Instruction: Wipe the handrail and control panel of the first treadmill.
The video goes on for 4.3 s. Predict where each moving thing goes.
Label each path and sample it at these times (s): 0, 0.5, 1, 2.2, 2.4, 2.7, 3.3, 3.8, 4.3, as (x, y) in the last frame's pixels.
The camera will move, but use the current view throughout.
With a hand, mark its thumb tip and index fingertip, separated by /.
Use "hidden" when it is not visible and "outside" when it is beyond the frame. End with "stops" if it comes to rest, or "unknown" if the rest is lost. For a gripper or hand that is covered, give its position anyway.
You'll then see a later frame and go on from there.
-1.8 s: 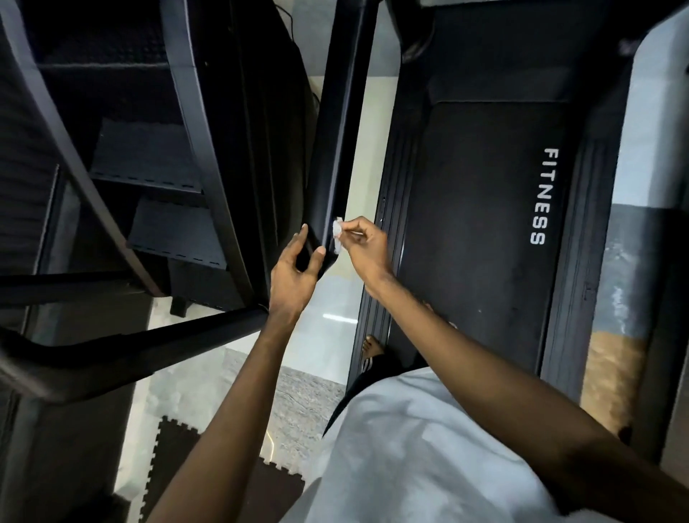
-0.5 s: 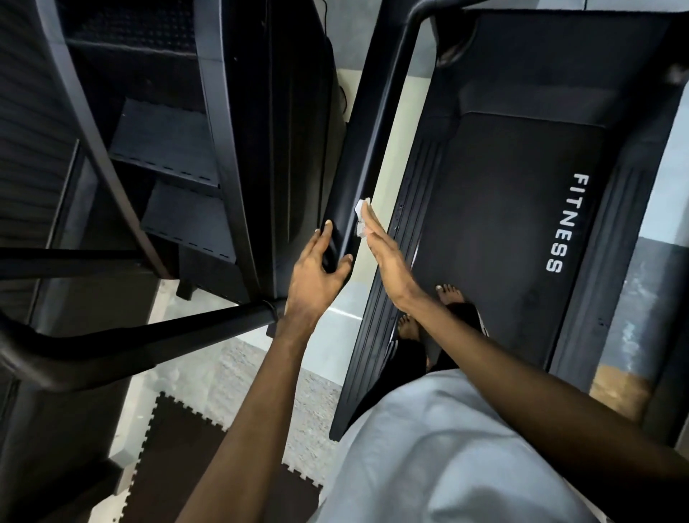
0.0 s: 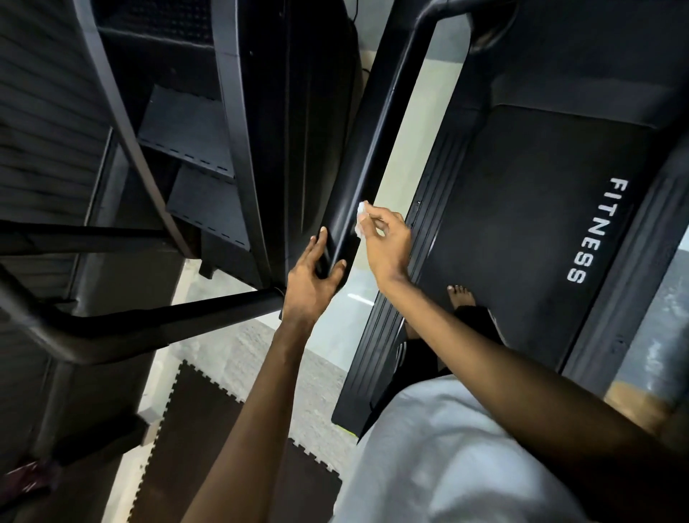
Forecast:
small white wipe: (361, 219) (371, 212) (372, 196) (391, 161) (394, 145) (400, 114) (394, 105) (411, 94) (418, 48)
left hand: (341, 264)/(323, 227) (349, 249)/(324, 217) (347, 239)/(330, 208) (370, 190)/(349, 154) (373, 175)/(350, 140) (376, 166)/(353, 130) (375, 163)/(353, 124) (382, 145)/(355, 114) (389, 124)/(362, 96)
right hand: (364, 218)/(363, 208) (376, 209)/(376, 202) (374, 196)/(374, 193) (395, 158)/(395, 151) (398, 141)/(397, 136) (403, 110)/(403, 106) (399, 106)/(397, 106) (414, 92)/(413, 86) (424, 44)/(424, 40)

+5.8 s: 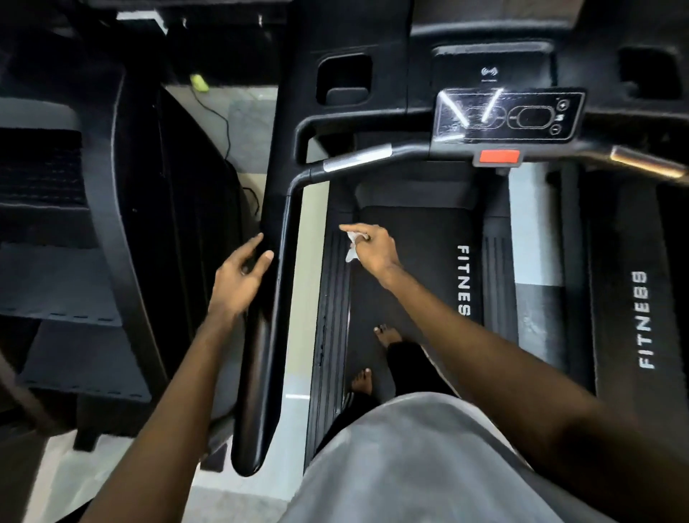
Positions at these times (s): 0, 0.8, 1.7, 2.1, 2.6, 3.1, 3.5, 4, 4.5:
small white wipe: (352, 246) outside outside outside outside outside outside outside outside
left hand: (272, 258)/(265, 240) (473, 144)/(476, 100) outside outside outside outside outside outside outside
right hand: (359, 242)/(343, 230) outside outside outside outside outside outside outside outside

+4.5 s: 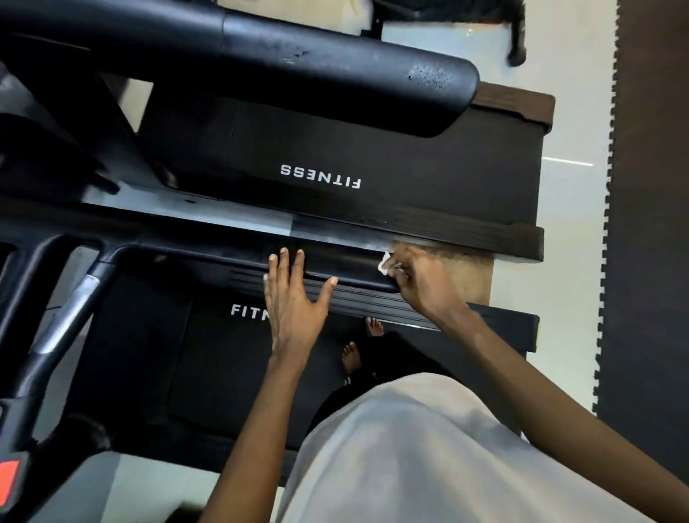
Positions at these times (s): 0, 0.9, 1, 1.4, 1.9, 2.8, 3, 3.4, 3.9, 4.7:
small white wipe: (384, 263) (402, 257) (391, 257) (394, 276) (376, 246) (357, 242) (357, 250) (320, 264) (325, 257) (311, 234)
left hand: (331, 277)/(297, 253) (373, 277)/(314, 272) (373, 276)/(314, 270) (348, 267)/(302, 262) (351, 264)/(303, 258) (331, 282)/(299, 264) (314, 278)/(282, 266) (271, 266)/(232, 258) (270, 263)/(229, 254) (272, 256)/(230, 249)
right hand: (393, 268)/(384, 268) (409, 259)/(399, 259) (400, 254)/(388, 254) (408, 277)/(398, 283) (383, 247)/(372, 246) (373, 249)/(359, 246) (365, 254)/(353, 245) (335, 264)/(322, 257) (337, 257)/(327, 254) (321, 242)/(309, 235)

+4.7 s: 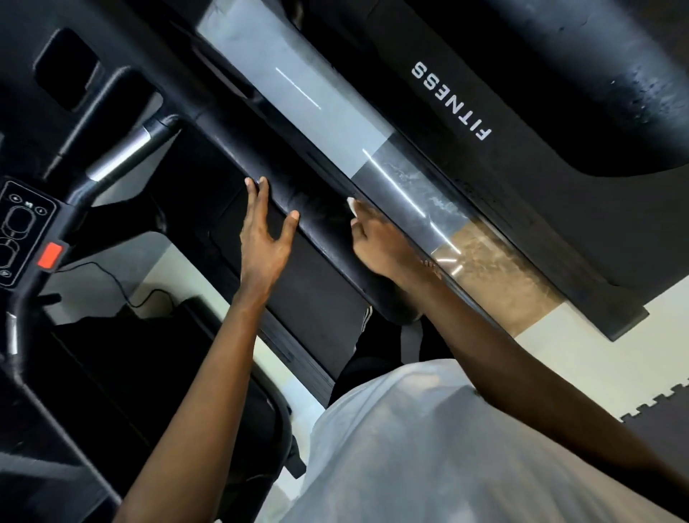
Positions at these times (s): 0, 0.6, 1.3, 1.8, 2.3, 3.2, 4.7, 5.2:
small white wipe: (352, 206) (363, 215) (320, 219) (293, 213) (284, 198) (280, 189) (280, 157) (270, 168)
left hand: (296, 212)/(263, 179) (293, 213)/(266, 179) (269, 193)/(238, 165) (261, 185)/(233, 154) (237, 163)/(215, 132) (226, 156)/(215, 126) (219, 154)/(195, 120) (184, 154)/(158, 115)
right hand: (354, 222)/(353, 203) (366, 225)/(363, 211) (316, 257)/(319, 213) (294, 249)/(298, 206) (274, 235)/(281, 191) (258, 218)/(281, 179) (281, 175)/(281, 153) (262, 206)/(269, 164)

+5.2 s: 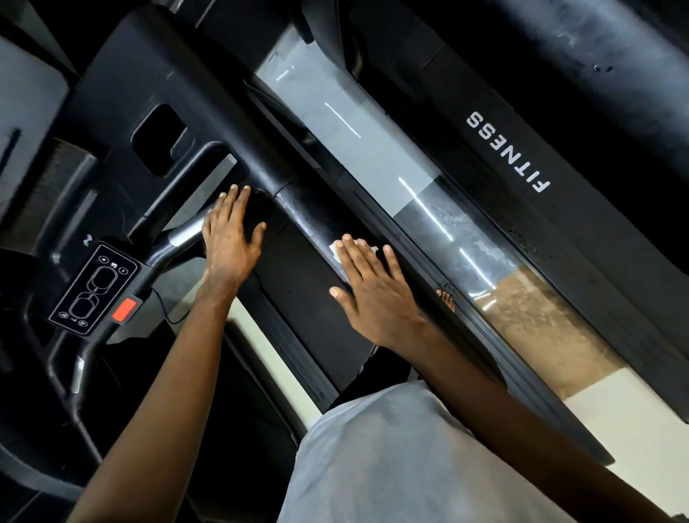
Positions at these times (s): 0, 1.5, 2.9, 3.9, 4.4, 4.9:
small white wipe: (346, 250) (298, 186) (304, 207) (351, 284) (380, 323) (417, 371)
left hand: (259, 225)/(240, 188) (255, 200)/(248, 170) (260, 196)/(261, 170) (283, 213)/(296, 192) (304, 236)/(323, 219) (330, 271)/(357, 264)
right hand: (336, 289)/(344, 245) (284, 206)/(311, 179) (278, 240)/(293, 200) (315, 281)/(354, 273) (342, 306)/(387, 309) (388, 361)/(429, 369)

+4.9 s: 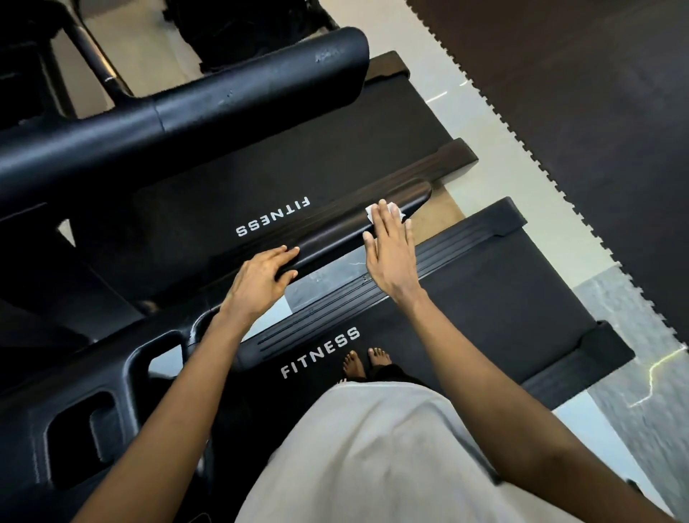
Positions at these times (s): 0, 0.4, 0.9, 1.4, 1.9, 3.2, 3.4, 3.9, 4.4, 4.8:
small white wipe: (381, 212) (406, 217) (402, 221) (390, 233) (398, 228) (382, 224) (378, 224) (335, 260) (319, 265) (301, 277)
left hand: (293, 271)/(294, 247) (302, 265)/(305, 242) (314, 263)/(316, 237) (295, 274)/(297, 248) (292, 275)/(294, 249) (267, 288)/(266, 264) (264, 290)/(266, 265) (248, 304)/(249, 275) (229, 317)/(236, 283) (236, 321)/(231, 287)
right hand: (372, 233)/(382, 206) (372, 219)/(403, 215) (388, 214)/(400, 218) (388, 239)/(391, 230) (396, 232)/(401, 226) (384, 225)/(387, 223) (383, 225)/(384, 223) (338, 266)/(338, 260) (328, 272)/(326, 265) (308, 280)/(305, 275)

